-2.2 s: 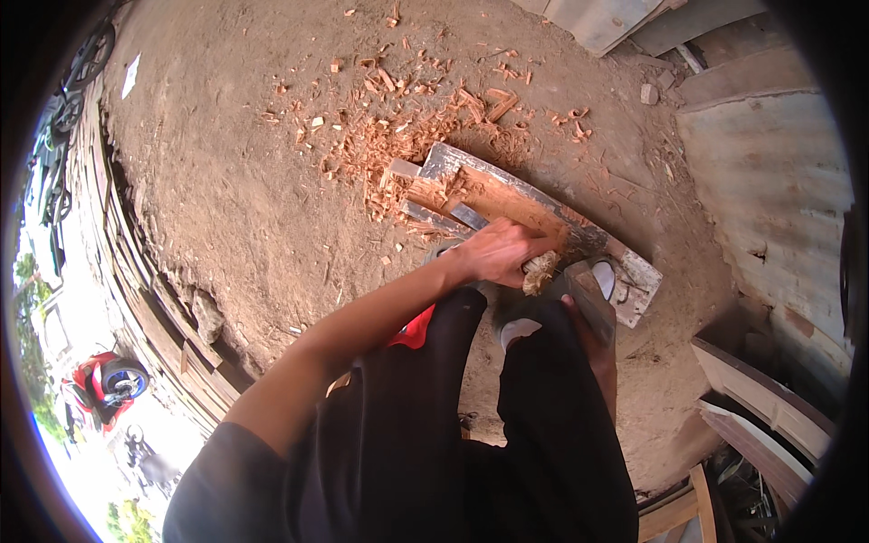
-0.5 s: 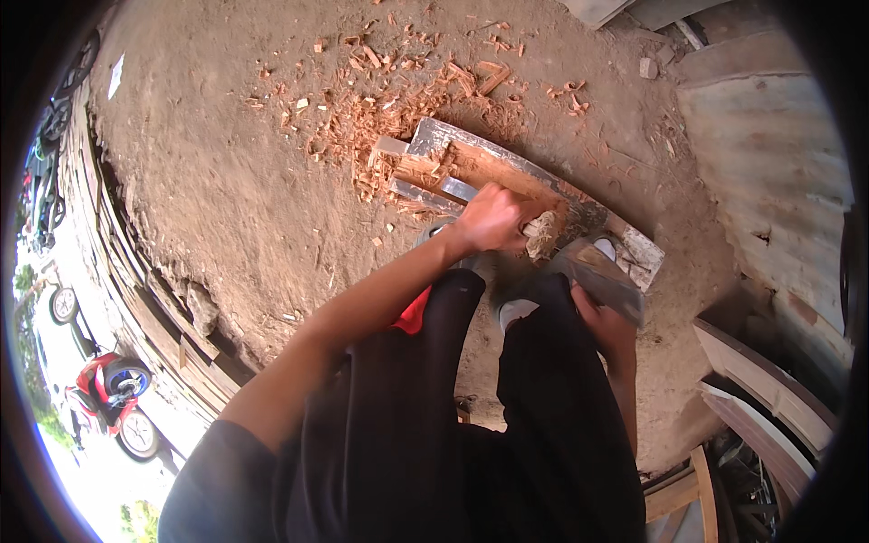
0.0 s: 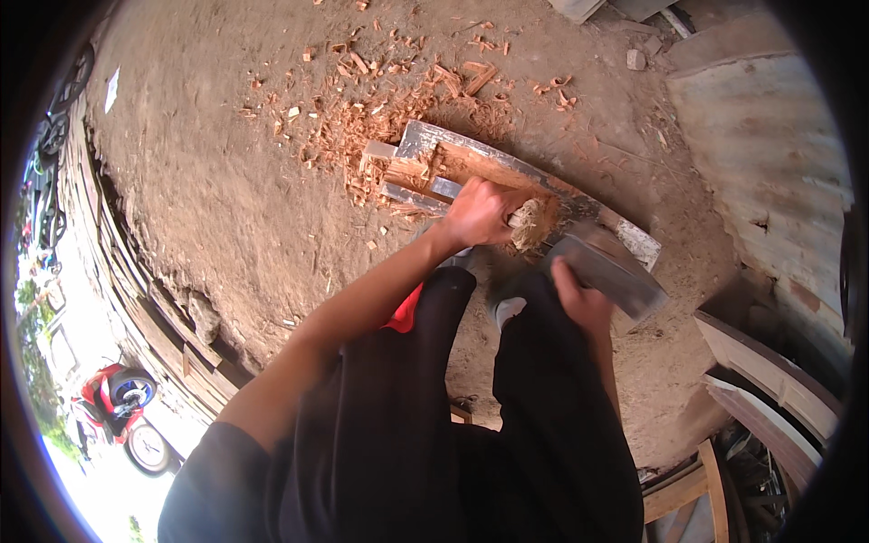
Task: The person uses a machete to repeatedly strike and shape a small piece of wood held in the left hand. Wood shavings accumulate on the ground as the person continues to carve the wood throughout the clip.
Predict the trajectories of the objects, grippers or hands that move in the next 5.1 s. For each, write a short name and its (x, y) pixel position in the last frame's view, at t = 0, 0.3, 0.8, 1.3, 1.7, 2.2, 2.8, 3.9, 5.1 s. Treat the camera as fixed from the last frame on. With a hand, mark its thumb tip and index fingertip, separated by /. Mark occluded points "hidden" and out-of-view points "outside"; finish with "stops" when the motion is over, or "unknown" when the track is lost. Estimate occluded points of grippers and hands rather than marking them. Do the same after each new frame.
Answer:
chisel with frayed wooden handle: (486, 206) (462, 204) (470, 208) (467, 209) (465, 206) (464, 206) (461, 203) stops
hatchet with broad steel blade: (603, 276) (587, 274) (565, 266) (585, 278) (570, 269) (553, 259) (543, 245) (535, 237) (544, 228)
left hand: (508, 222)/(519, 195) (491, 226)/(502, 201) (508, 229)/(511, 209) (507, 232)/(506, 210) (501, 230)/(496, 207) (502, 227)/(494, 208) (500, 227)/(486, 208) (501, 220)/(492, 199) (490, 213)/(499, 191)
right hand: (541, 264)/(545, 256) (555, 280)/(556, 270) (539, 275)/(542, 268) (539, 277)/(542, 263) (528, 263)/(535, 256) (535, 265)/(538, 255) (526, 249)/(530, 237) (520, 250)/(524, 238) (534, 250)/(538, 237)

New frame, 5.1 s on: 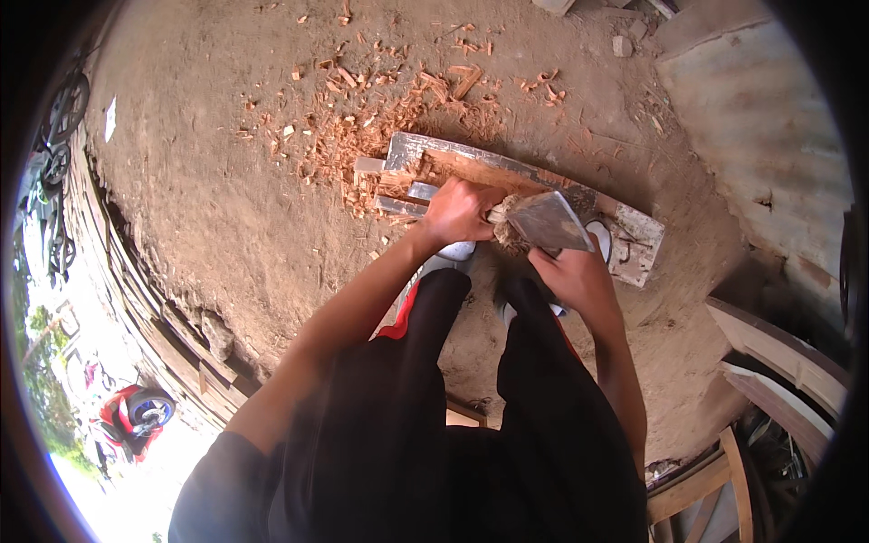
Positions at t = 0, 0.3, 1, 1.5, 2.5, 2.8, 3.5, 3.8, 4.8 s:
chisel with frayed wooden handle: (460, 206) (468, 204) (460, 196) (462, 194) (471, 190) (471, 190) (471, 190) (537, 211) (533, 220)
hatchet with broad steel blade: (550, 229) (574, 244) (607, 237) (643, 192) (628, 240) (623, 262) (640, 341) (621, 366) (632, 352)
weathered hollowed wooden beam: (519, 189) (519, 189) (519, 189) (519, 189) (519, 189) (528, 203) (567, 228) stops
left hand: (497, 217)/(506, 193) (507, 216)/(507, 196) (500, 206)/(497, 185) (493, 199)/(496, 179) (362, 158)/(356, 141) (397, 164)/(399, 157) (493, 194)/(496, 161) (537, 228)/(565, 203) (293, 259)/(315, 238)
right hand: (540, 252)/(544, 239) (549, 257)/(552, 253) (554, 239)/(557, 246) (620, 196)/(623, 194) (614, 242)/(625, 240) (614, 266)/(628, 258) (639, 332)/(630, 336) (616, 361)/(598, 372) (623, 359)/(604, 358)

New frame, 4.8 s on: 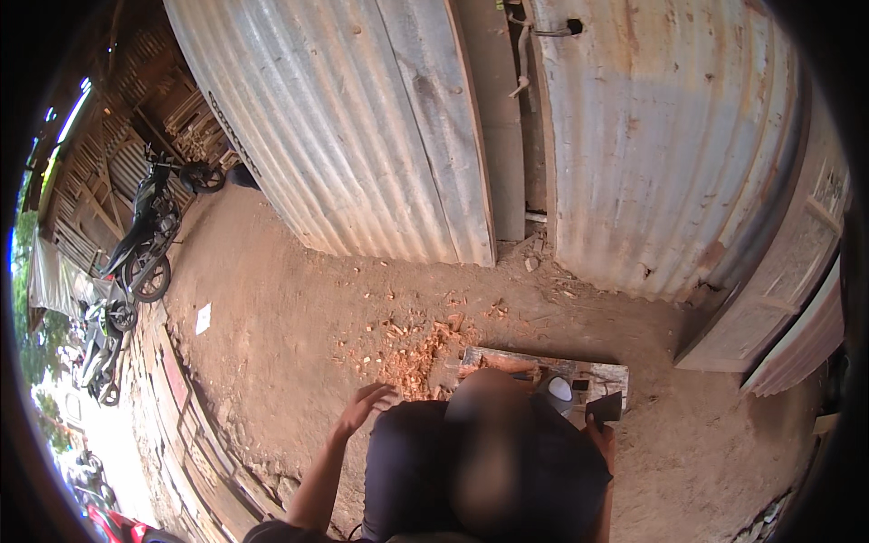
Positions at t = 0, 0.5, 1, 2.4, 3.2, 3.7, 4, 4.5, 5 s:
hatchet with broad steel blade: (602, 411) (575, 392) (583, 397) (576, 387) (572, 385) (565, 396) (577, 398) (559, 386) (591, 378)
left hand: (390, 390)/(398, 389) (524, 387)/(528, 370) (534, 390)/(539, 365) (528, 387)/(525, 375) (526, 389)/(530, 374) (527, 387)/(533, 370) (529, 387)/(532, 371) (526, 386)/(533, 368) (529, 380)/(532, 365)
right hand: (594, 415)/(590, 429) (564, 398)/(567, 404) (571, 406)/(576, 406) (549, 392)/(554, 383) (557, 395)/(558, 385) (553, 400)/(556, 388) (556, 403)/(559, 394) (553, 394)/(559, 387) (560, 389)/(566, 384)

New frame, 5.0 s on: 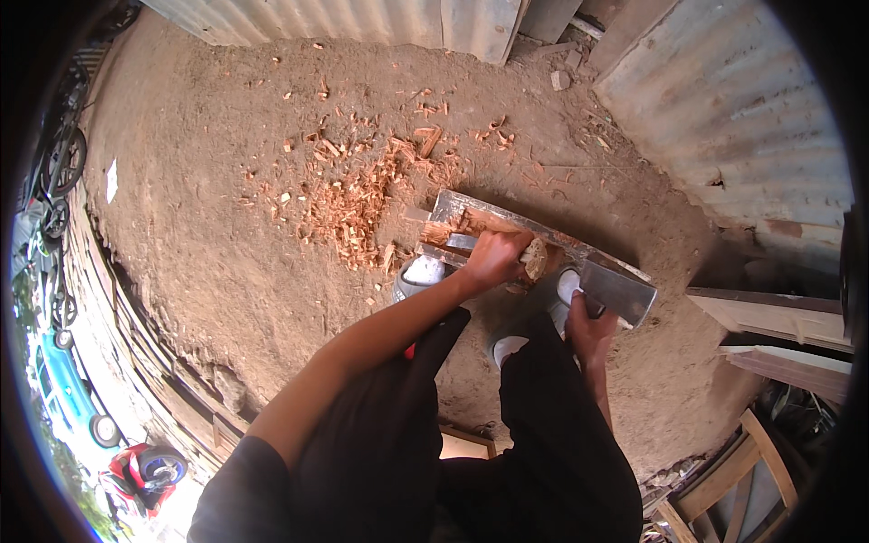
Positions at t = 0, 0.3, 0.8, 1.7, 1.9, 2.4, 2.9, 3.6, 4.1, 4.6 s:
chisel with frayed wooden handle: (494, 250) (493, 247) (494, 242) (488, 244) (474, 242) (496, 259) (484, 264) (477, 259) (480, 258) (471, 250)
hatchet with broad steel blade: (610, 295) (607, 276) (616, 260) (568, 260) (585, 251) (580, 273) (576, 278) (552, 313) (555, 313) (558, 302)
left hand: (520, 261)/(529, 239) (523, 266)/(525, 240) (539, 259)/(526, 232) (528, 267)/(522, 233) (511, 258)/(510, 235) (519, 280)/(540, 258) (507, 283)/(524, 272) (494, 281)/(509, 268) (499, 275)/(512, 264) (493, 268)/(504, 254)
right hand: (565, 294)/(572, 285) (576, 282)/(580, 287) (593, 262)/(585, 281) (558, 270)/(559, 288) (573, 264)/(572, 286) (574, 284)/(564, 303) (573, 290)/(561, 309) (538, 323)/(542, 307) (542, 322)/(545, 309) (544, 309)/(548, 295)

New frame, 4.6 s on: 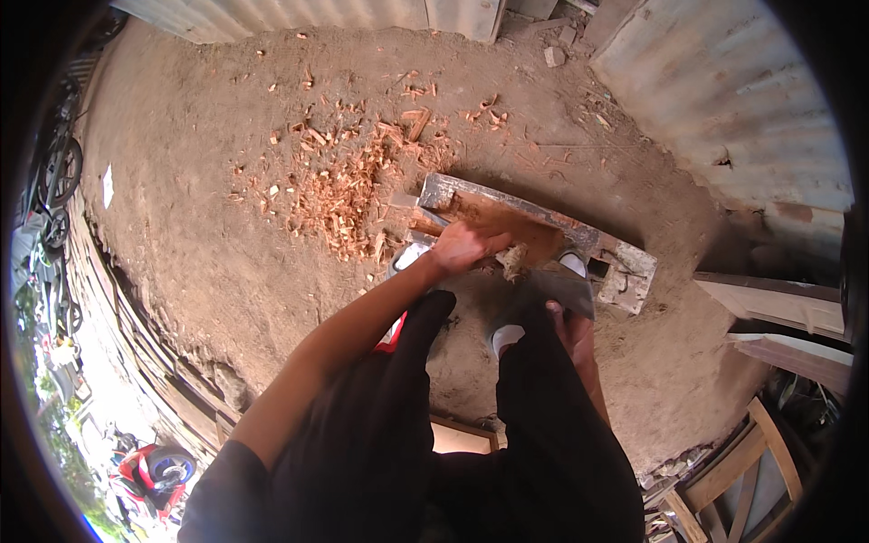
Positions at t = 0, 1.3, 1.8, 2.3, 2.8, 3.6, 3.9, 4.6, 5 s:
chisel with frayed wooden handle: (470, 238) (477, 247) (490, 253) (499, 258) (517, 255) (516, 241) stops
hatchet with broad steel blade: (562, 292) (567, 295) (575, 298) (599, 303) (620, 304) (604, 267) (603, 256) stops
left hand: (493, 256)/(504, 241) (494, 271)/(519, 255) (500, 282)/(531, 266) (519, 284)/(531, 270) (541, 277)/(549, 258) (546, 253)/(546, 240) stops
right hand: (547, 299)/(551, 285) (546, 298)/(551, 283) (561, 309)/(564, 286) (591, 314)/(581, 309) (608, 313)/(593, 317) (588, 279)/(581, 297) (595, 266)/(590, 289) (598, 259)/(588, 281) (588, 267)/(582, 285)

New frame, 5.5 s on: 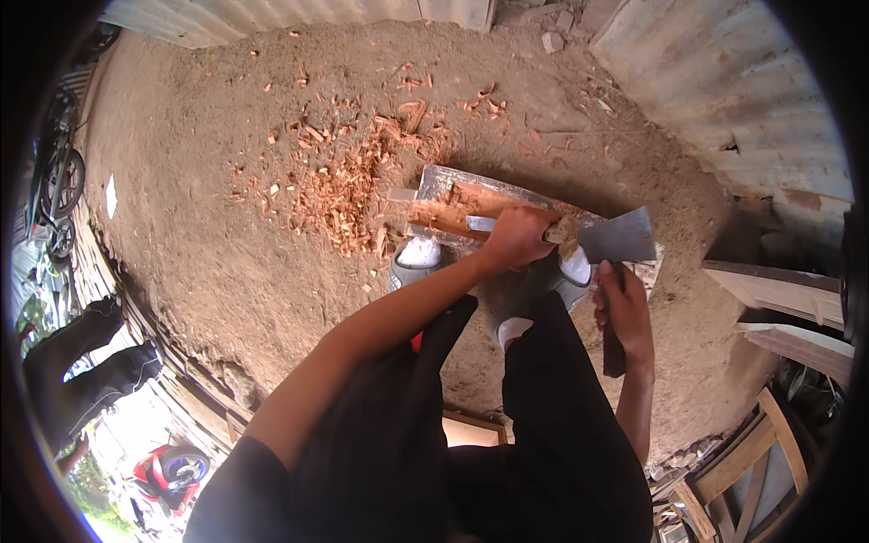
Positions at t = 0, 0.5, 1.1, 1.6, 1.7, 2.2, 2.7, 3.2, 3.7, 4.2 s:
chisel with frayed wooden handle: (517, 231) (518, 230) (513, 228) (517, 229) (514, 229) (512, 229) (512, 228) (502, 232) (494, 229) (483, 228)
hatchet with broad steel blade: (616, 246) (641, 247) (608, 243) (649, 249) (605, 249) (617, 241) (621, 254) (595, 248) (598, 243) (611, 241)
left hand: (549, 240)/(552, 225) (553, 239)/(552, 228) (548, 237)/(546, 225) (549, 238)/(549, 225) (548, 239)/(549, 226) (544, 241)/(546, 228) (546, 238)/(547, 224) (541, 247)/(549, 226) (528, 250)/(537, 224) (516, 250)/(527, 225)
right hand: (606, 262)/(601, 279) (628, 255)/(615, 272) (597, 263)/(594, 284) (631, 249)/(616, 270) (587, 261)/(587, 282) (609, 256)/(602, 277) (604, 257)/(585, 275) (587, 262)/(580, 281) (586, 255)/(579, 277) (604, 247)/(588, 270)

